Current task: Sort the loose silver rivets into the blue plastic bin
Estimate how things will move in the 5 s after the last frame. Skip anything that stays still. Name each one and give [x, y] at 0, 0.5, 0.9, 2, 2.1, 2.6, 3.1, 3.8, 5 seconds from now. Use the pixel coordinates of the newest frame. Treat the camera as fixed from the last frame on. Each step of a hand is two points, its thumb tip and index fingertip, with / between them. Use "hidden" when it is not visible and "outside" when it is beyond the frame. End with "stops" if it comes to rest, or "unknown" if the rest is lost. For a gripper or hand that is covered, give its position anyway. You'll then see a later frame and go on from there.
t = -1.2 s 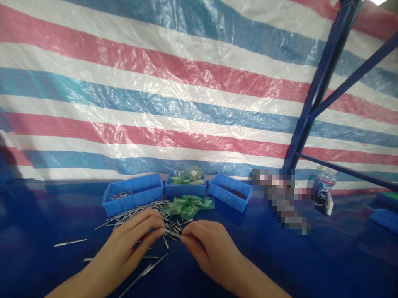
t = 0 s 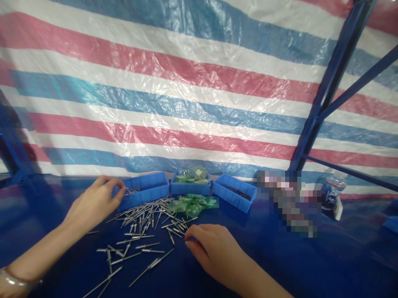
left hand: [124, 186]/[124, 189] [149, 207]/[150, 203] [150, 218]/[152, 220] [153, 220]/[152, 225] [154, 220]/[152, 226] [157, 219]/[154, 225] [159, 220]/[160, 224] [158, 225]/[157, 227] [154, 224]/[152, 231]
right hand: [188, 244]/[183, 244] [187, 245]/[184, 249] [188, 246]/[185, 249] [187, 248]/[185, 252] [186, 248]/[185, 252] [186, 249]/[184, 253] [186, 249]/[185, 254] stops

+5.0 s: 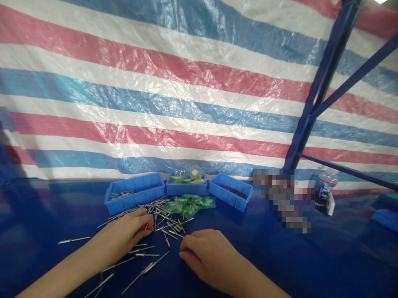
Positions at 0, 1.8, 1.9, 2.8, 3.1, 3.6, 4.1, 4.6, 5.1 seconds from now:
silver rivet: hidden hidden hidden [174, 246] [174, 244] [175, 231] stops
left hand: [149, 227]/[147, 234] [142, 230]/[139, 237] [142, 228]/[138, 235] [168, 243]/[168, 253] [173, 243]/[173, 244] [169, 232]/[170, 232] [168, 230]/[168, 235] stops
right hand: [182, 253]/[182, 258] [182, 256]/[182, 260] [182, 255]/[182, 259] [177, 248]/[178, 244] [180, 247]/[183, 252] [184, 234]/[184, 239] [187, 228]/[184, 231] [188, 226]/[183, 223] [189, 227]/[185, 232]

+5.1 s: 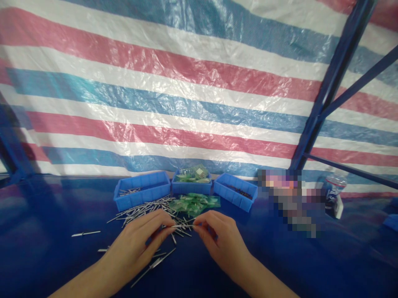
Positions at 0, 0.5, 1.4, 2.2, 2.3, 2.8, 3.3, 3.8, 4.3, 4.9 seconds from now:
silver rivet: [183, 226] [182, 232] [167, 215] [139, 180] [135, 181] [135, 185] hidden hidden hidden hidden
left hand: [173, 226]/[174, 231] [173, 227]/[176, 229] [163, 214]/[162, 223] [133, 183]/[129, 188] [130, 183]/[126, 187] [130, 185]/[127, 189] [140, 190]/[140, 190] [150, 238]/[150, 243] [147, 218]/[151, 212] [150, 215]/[152, 217]
right hand: [195, 225]/[192, 230] [195, 230]/[193, 238] [237, 186]/[234, 188] [275, 183]/[278, 175] [274, 184]/[278, 176] [271, 184]/[273, 176] [193, 246]/[186, 221] [189, 246]/[180, 236] [187, 251]/[179, 238] [185, 257]/[178, 248]

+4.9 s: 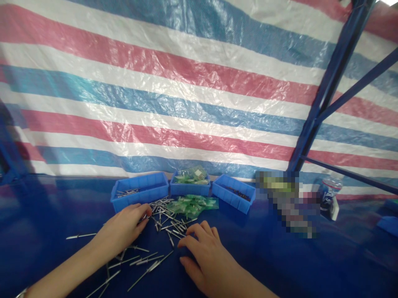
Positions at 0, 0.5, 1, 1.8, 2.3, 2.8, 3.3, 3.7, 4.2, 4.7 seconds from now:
silver rivet: hidden [172, 220] [176, 249] [182, 227] [180, 227] [181, 229] [180, 229] [179, 230] [178, 232] [178, 233]
left hand: [148, 217]/[149, 218] [166, 221]/[170, 214] [174, 249]/[184, 239] [173, 225]/[171, 230] [174, 226]/[170, 231] [174, 225]/[172, 233] [173, 225]/[170, 232] [170, 224]/[169, 231] stops
right hand: [183, 260]/[176, 251] [181, 250]/[178, 235] [180, 252]/[178, 249] [194, 230]/[193, 237] [191, 230]/[189, 234] [192, 229]/[191, 236] [190, 231]/[189, 238] [188, 235]/[188, 237] [185, 240]/[186, 244] [186, 239]/[187, 245]

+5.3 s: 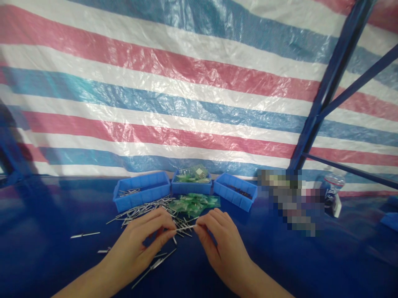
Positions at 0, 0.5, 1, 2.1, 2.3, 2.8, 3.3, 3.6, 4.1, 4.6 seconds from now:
silver rivet: [185, 228] [186, 229] [186, 226] [184, 230] [183, 230] [182, 231] [183, 231] [183, 230] [140, 189] hidden
left hand: [172, 226]/[173, 236] [173, 227]/[175, 237] [172, 225]/[177, 230] [171, 228]/[172, 237] [170, 228]/[173, 236] [170, 227]/[173, 239] [170, 227]/[173, 237] [171, 227]/[174, 237] [133, 187]/[132, 191] [134, 190]/[133, 187]
right hand: [195, 227]/[194, 234] [196, 227]/[196, 236] [195, 226]/[195, 235] [194, 229]/[197, 246] [192, 231]/[196, 249] [192, 229]/[199, 249] [191, 232]/[194, 246] [191, 230]/[194, 242] [184, 246]/[184, 250] [179, 255]/[182, 260]

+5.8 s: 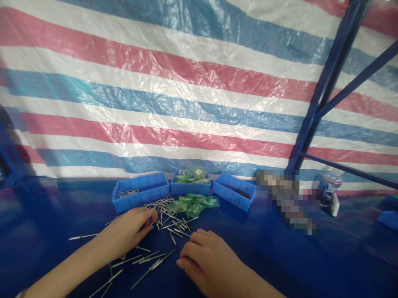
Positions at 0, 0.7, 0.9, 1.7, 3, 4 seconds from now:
silver rivet: hidden [175, 236] [174, 235] [182, 231] [182, 227] [183, 228]
left hand: [150, 225]/[152, 227] [178, 237]/[174, 240] [178, 237]/[173, 238] [175, 226]/[171, 231] [174, 221]/[170, 228] [173, 225]/[169, 233]
right hand: [176, 263]/[182, 266] [178, 260]/[174, 243] [176, 261]/[172, 256] [189, 238]/[189, 247] [194, 230]/[192, 235] [195, 228]/[193, 236]

